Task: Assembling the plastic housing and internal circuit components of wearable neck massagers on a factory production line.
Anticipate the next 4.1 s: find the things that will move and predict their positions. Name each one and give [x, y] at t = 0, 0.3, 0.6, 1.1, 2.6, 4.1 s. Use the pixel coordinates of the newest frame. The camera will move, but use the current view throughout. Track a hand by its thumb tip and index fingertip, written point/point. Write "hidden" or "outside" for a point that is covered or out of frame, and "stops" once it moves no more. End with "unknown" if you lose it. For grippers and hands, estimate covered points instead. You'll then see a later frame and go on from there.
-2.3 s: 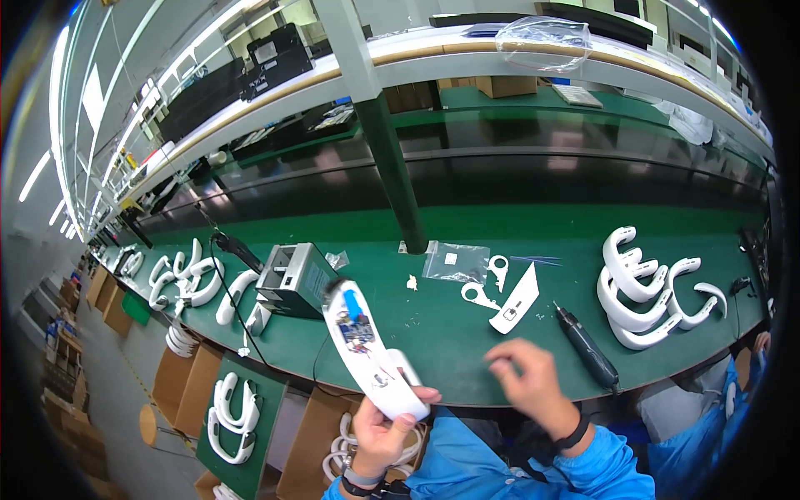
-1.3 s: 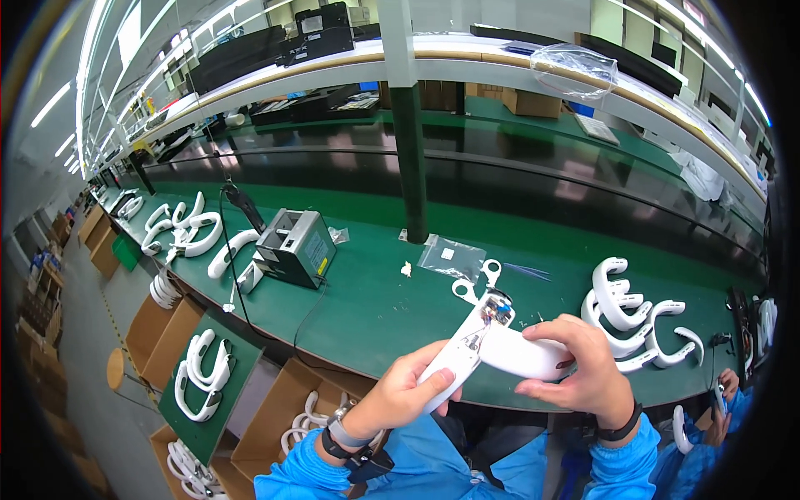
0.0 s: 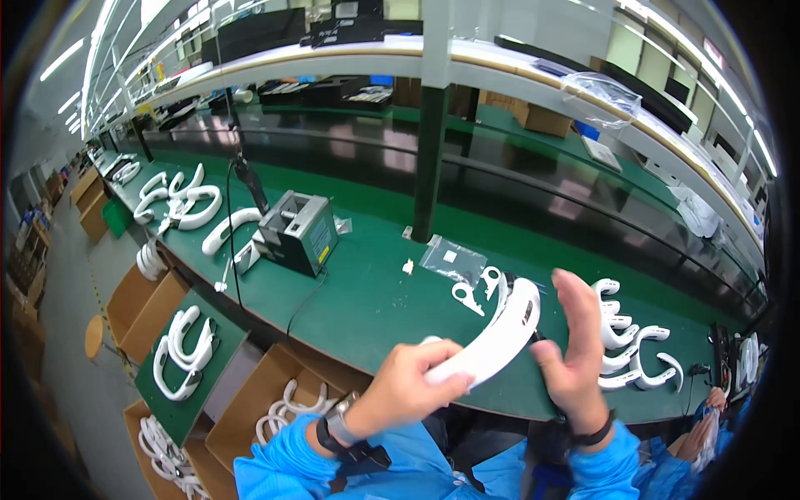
white U-shaped neck massager: [469, 362] [513, 326] [513, 328] [514, 317] [463, 334] [511, 330]
white slotted plastic cover: [506, 331] [535, 315] [532, 320] [529, 308] [475, 333] [524, 329]
left hand: [470, 374]/[472, 364] [496, 389]/[494, 372] [495, 391]/[490, 379] [487, 388]/[495, 367] [441, 276]/[450, 279] [530, 296]/[519, 281]
right hand: [534, 350]/[535, 300] [541, 363]/[511, 326] [533, 367]/[510, 339] [515, 354]/[548, 309] [487, 378]/[505, 324] [548, 367]/[503, 366]

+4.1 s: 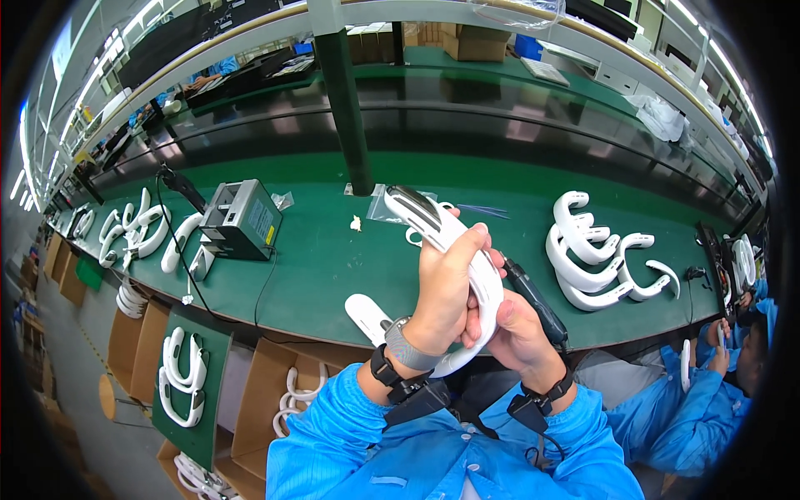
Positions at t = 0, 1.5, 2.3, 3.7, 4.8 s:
white U-shaped neck massager: [465, 269] [463, 299] [461, 291] [457, 305] [461, 332]
white slotted plastic cover: [480, 265] [479, 298] [500, 295] [489, 307] [479, 307]
left hand: [476, 227]/[463, 213] [440, 219]/[468, 218] [478, 307]/[429, 216] [471, 327]/[433, 249] [444, 332]/[443, 302]
right hand: [516, 302]/[467, 310] [478, 344]/[454, 333] [482, 329]/[501, 269] [468, 337]/[477, 284] [488, 340]/[492, 288]

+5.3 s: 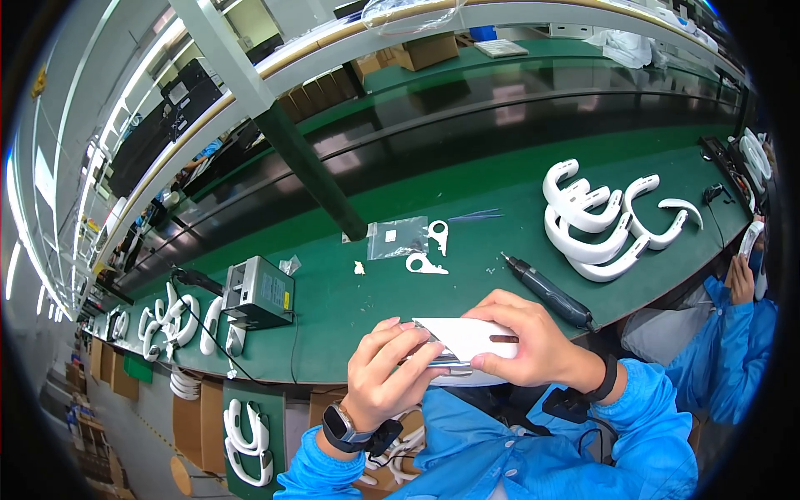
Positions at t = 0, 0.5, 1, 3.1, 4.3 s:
white U-shaped neck massager: [452, 366] [452, 359] [445, 361] [445, 362] [415, 312]
white slotted plastic cover: [468, 337] [465, 327] [455, 327] [465, 335] [442, 299]
left hand: [442, 365]/[436, 347] [435, 362]/[435, 338] [424, 365]/[424, 337] [427, 365]/[439, 337] [371, 256]/[378, 236]
right hand: [474, 363]/[466, 326] [473, 350]/[467, 312] [464, 348]/[461, 307] [463, 358]/[452, 315] [459, 362]/[455, 346]

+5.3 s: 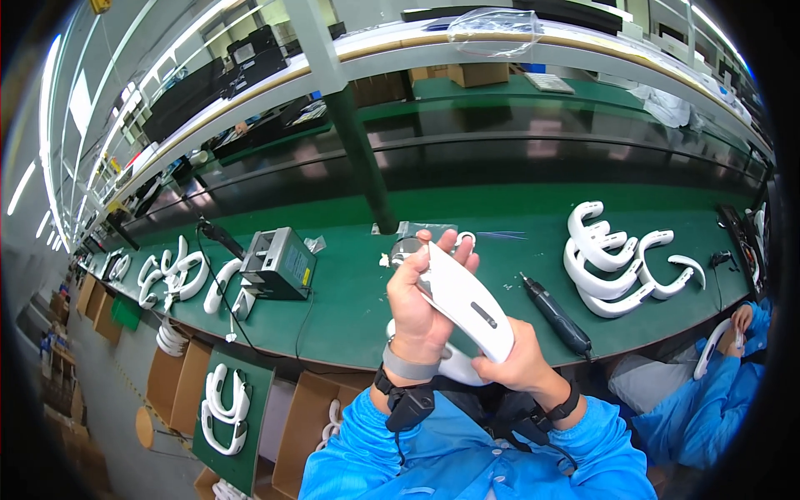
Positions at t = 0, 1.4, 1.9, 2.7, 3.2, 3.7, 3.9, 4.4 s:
left hand: [422, 252]/[428, 236] [434, 269]/[432, 253] [414, 266]/[419, 245] [420, 252]/[430, 241] [430, 252]/[441, 241] [423, 256]/[432, 241] [442, 263]/[433, 243] [428, 280]/[425, 259]
right hand: [472, 362]/[474, 337] [460, 336]/[477, 292] [465, 367]/[467, 343] [457, 373]/[465, 347] [474, 386]/[476, 369] [466, 381]/[461, 349] [467, 341]/[488, 277] [466, 343]/[485, 288]

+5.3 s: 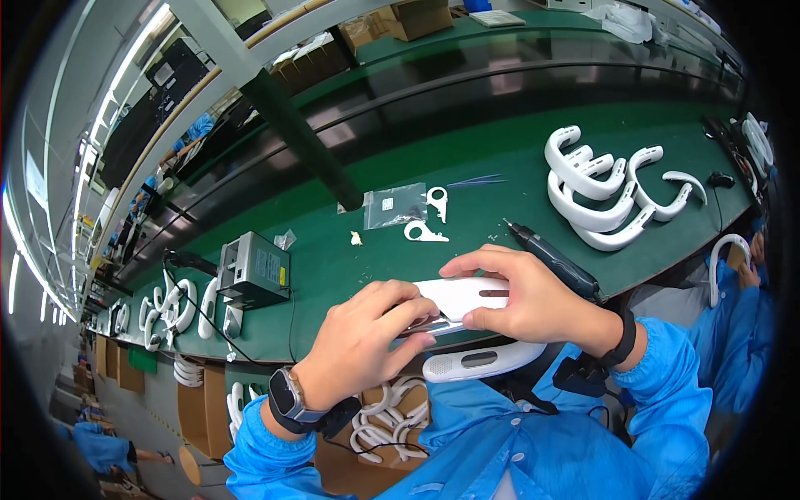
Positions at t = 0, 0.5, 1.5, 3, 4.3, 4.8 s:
white U-shaped neck massager: [452, 327] [467, 387] [506, 380] [505, 389] [514, 384] [513, 381]
white slotted plastic cover: [465, 296] [495, 380] [520, 391] [528, 389] [534, 372] [535, 374]
left hand: [425, 341]/[431, 314] [468, 401]/[450, 354] [489, 364]/[494, 327] [488, 393]/[505, 380] [497, 385]/[508, 369] [501, 386]/[501, 364]
right hand: [471, 322]/[452, 275] [496, 403]/[490, 369] [526, 377]/[526, 356] [522, 371]/[508, 358] [520, 353]/[502, 337] [520, 356]/[503, 340]

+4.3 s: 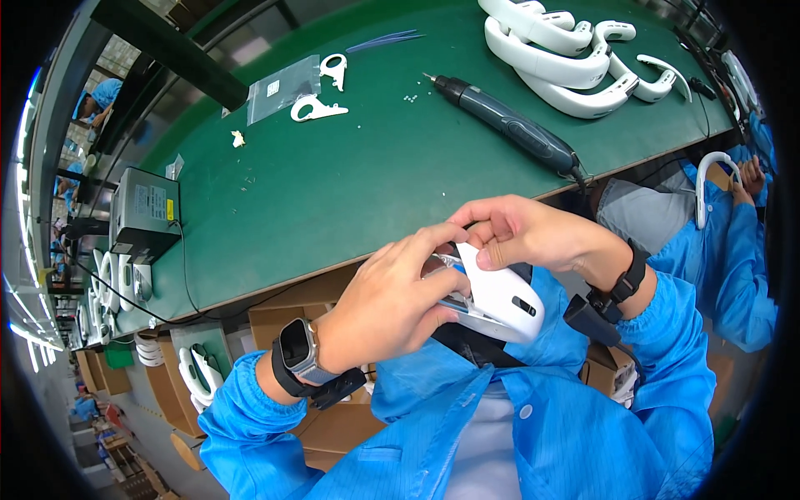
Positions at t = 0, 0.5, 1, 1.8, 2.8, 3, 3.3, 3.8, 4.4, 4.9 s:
white U-shaped neck massager: [472, 315] [469, 309] [456, 377] [439, 330] [406, 294] [401, 289] [405, 297] [372, 319] [349, 231] [356, 294]
white slotted plastic cover: [500, 295] [503, 297] [470, 397] [471, 328] [452, 255] [435, 248] [432, 254] [421, 285] [403, 276] [319, 286]
left hand: [446, 316]/[459, 293] [453, 317]/[447, 286] [436, 398]/[429, 359] [395, 316]/[393, 300] [382, 316]/[367, 243] [392, 308]/[364, 245] [381, 312]/[362, 258] [350, 340]/[297, 243] [375, 303]/[350, 188] [280, 308]/[186, 174]
right hand: [475, 266]/[444, 242] [476, 271]/[447, 247] [474, 408]/[460, 386] [505, 330]/[497, 283] [492, 305]/[467, 235] [467, 297]/[443, 230] [443, 308]/[399, 259] [465, 334]/[419, 238] [413, 360]/[396, 323] [380, 326]/[374, 288]

